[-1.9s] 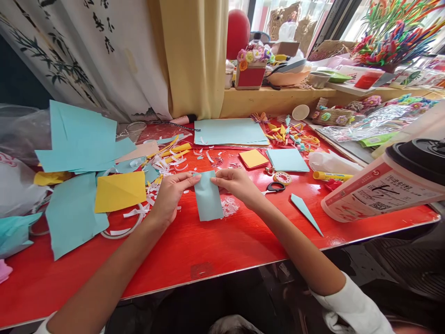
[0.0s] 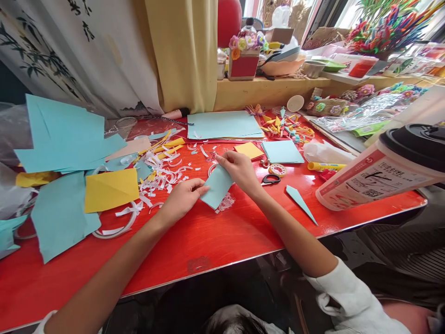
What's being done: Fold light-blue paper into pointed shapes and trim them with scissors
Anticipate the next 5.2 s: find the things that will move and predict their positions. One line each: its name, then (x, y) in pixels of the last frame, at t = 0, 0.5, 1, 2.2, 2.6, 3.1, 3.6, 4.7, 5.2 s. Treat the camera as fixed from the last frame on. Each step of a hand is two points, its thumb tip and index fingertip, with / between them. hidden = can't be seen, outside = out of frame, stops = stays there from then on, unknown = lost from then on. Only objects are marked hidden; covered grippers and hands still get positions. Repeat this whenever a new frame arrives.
light-blue folding paper: (217, 186) (212, 173) (210, 180) (212, 188) (212, 192) (218, 195) (212, 193) stops
left hand: (211, 188)/(206, 197) (208, 181)/(208, 176) (217, 191)/(206, 171) (198, 174)/(203, 164) (204, 176)/(207, 167) (208, 175)/(209, 166) (203, 177)/(199, 160) (208, 176)/(209, 170) (210, 180)/(208, 185)
right hand: (216, 154)/(227, 167) (210, 166)/(216, 171) (204, 172)/(212, 180) (218, 162)/(216, 169) (217, 166)/(214, 171) (217, 169)/(213, 174) (215, 168)/(212, 173) (210, 169)/(210, 175) (215, 160)/(213, 161)

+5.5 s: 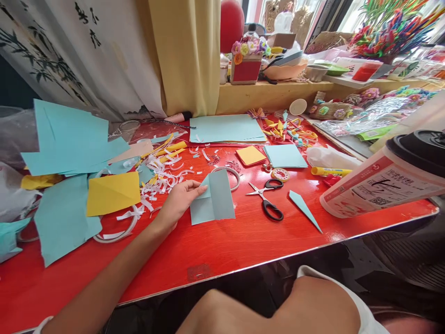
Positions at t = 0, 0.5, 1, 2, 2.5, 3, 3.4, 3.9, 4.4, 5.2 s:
light-blue folding paper: (212, 198) (210, 201) (210, 206) (210, 206) (209, 194) (206, 192) (202, 196) (203, 191) (204, 199) (203, 199)
left hand: (212, 186)/(208, 192) (210, 184)/(209, 190) (211, 188)/(206, 195) (208, 190)/(204, 198) (204, 185)/(202, 194) (201, 179)/(202, 183) (199, 178)/(201, 183) (200, 179)/(202, 182) (201, 182)/(201, 188) (202, 182)/(203, 184)

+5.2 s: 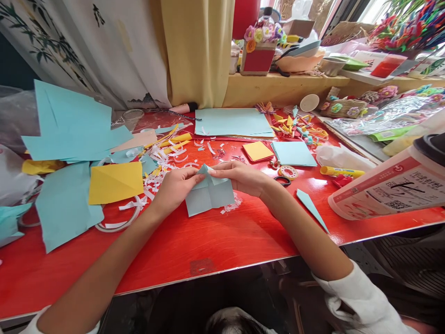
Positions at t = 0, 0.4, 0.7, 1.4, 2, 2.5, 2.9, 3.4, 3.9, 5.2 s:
light-blue folding paper: (209, 192) (211, 195) (209, 192) (208, 193) (209, 199) (213, 202) (213, 199) (212, 190) (212, 192) (206, 199)
left hand: (209, 173)/(209, 177) (211, 176)/(205, 185) (209, 175)/(205, 182) (207, 174)/(204, 180) (203, 171)/(205, 171) (207, 169)/(207, 176) (205, 166)/(207, 177) (211, 177)/(206, 180) (211, 177)/(206, 180) (205, 176)/(202, 181)
right hand: (209, 172)/(201, 178) (206, 181)/(216, 188) (206, 172)/(218, 184) (205, 168)/(223, 180) (203, 183)/(222, 187) (202, 186)/(224, 183) (203, 186)/(219, 186) (208, 169)/(217, 183) (207, 179)/(216, 184) unknown

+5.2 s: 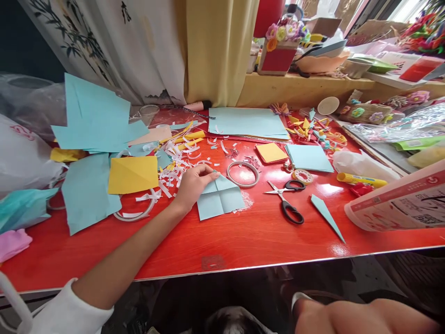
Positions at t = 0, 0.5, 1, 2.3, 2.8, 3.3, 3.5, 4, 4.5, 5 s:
light-blue folding paper: (220, 197) (220, 197) (219, 199) (222, 192) (217, 176) (220, 180) (220, 188) (220, 186) (219, 189) (220, 193)
left hand: (220, 174)/(216, 179) (220, 174)/(215, 180) (219, 172)/(216, 179) (226, 177)/(220, 177) (222, 169)/(221, 163) (219, 166)/(220, 156) (220, 171)/(223, 158) (221, 170)/(223, 158) (223, 168)/(224, 164) (223, 173)/(226, 173)

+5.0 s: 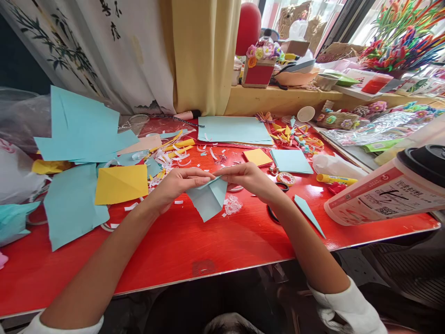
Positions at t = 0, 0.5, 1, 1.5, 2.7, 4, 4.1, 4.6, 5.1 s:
light-blue folding paper: (208, 198) (209, 200) (208, 203) (212, 200) (216, 198) (219, 203) (218, 203) (225, 193) (220, 194)
left hand: (210, 179)/(213, 178) (215, 185)/(211, 184) (215, 187)/(211, 185) (215, 186)/(214, 187) (216, 190)/(212, 195) (220, 197)/(208, 202) (220, 199)/(208, 202) (223, 196)/(219, 201) (217, 183)/(214, 182)
right hand: (221, 177)/(212, 174) (217, 175)/(217, 186) (217, 180)/(220, 189) (222, 182)/(220, 182) (216, 186)/(219, 186) (220, 168)/(222, 181) (217, 176)/(221, 182) (227, 165)/(233, 176) (216, 181)/(216, 179)

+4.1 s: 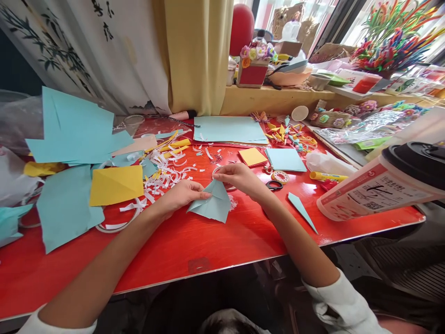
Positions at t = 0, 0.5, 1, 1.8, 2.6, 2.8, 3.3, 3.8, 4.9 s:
light-blue folding paper: (213, 202) (220, 192) (215, 194) (210, 165) (215, 168) (218, 170) (220, 169) (218, 165) (214, 203)
left hand: (215, 198)/(203, 202) (218, 195)/(214, 201) (212, 183)/(209, 182) (203, 175)/(199, 170) (200, 174)/(203, 166) (198, 178)/(207, 168) (204, 178)/(211, 170) (204, 173)/(204, 178) (209, 178)/(203, 186)
right hand: (212, 175)/(216, 181) (221, 165)/(228, 175) (211, 180)/(211, 179) (204, 172)/(200, 173) (208, 176)/(208, 177) (208, 177)/(208, 178) (209, 173)/(208, 175) (208, 170)/(209, 176) (202, 188)/(211, 200)

